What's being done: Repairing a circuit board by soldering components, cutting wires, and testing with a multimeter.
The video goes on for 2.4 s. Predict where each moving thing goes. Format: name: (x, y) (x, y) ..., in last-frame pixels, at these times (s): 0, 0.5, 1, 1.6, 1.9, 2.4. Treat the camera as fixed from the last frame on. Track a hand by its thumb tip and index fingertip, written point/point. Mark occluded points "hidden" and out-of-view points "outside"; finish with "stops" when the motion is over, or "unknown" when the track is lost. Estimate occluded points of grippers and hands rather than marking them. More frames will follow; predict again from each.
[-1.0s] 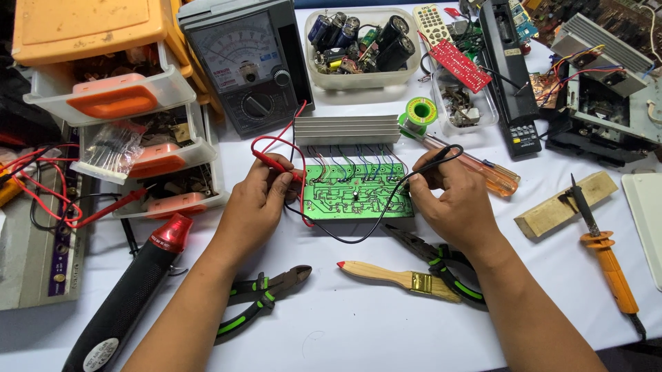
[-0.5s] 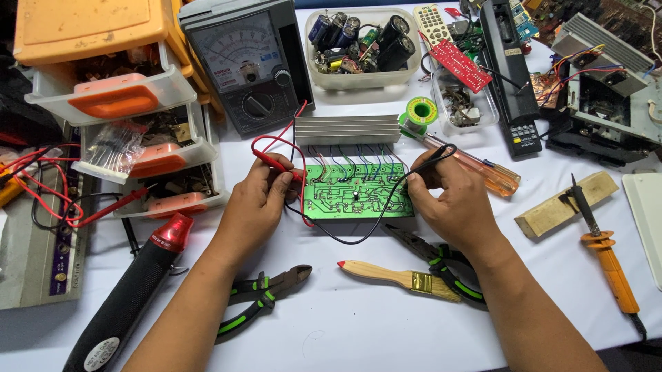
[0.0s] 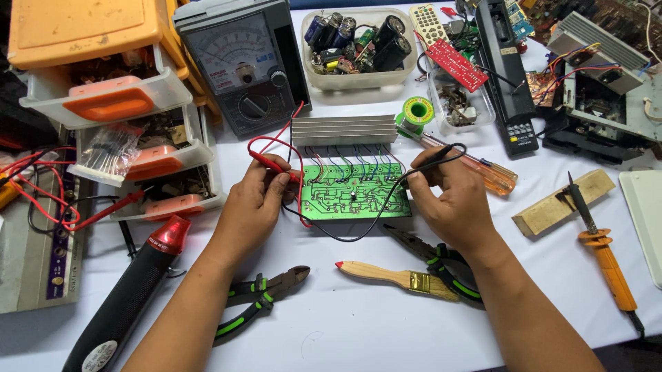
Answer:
black multimeter probe: (431, 162) (420, 165) (415, 168) (421, 164) (418, 165) (414, 167)
right hand: (416, 173)/(413, 167) (403, 178)/(405, 171) (399, 180)/(402, 173) (404, 172)/(402, 167) (400, 175)/(400, 170) (397, 178)/(398, 172)

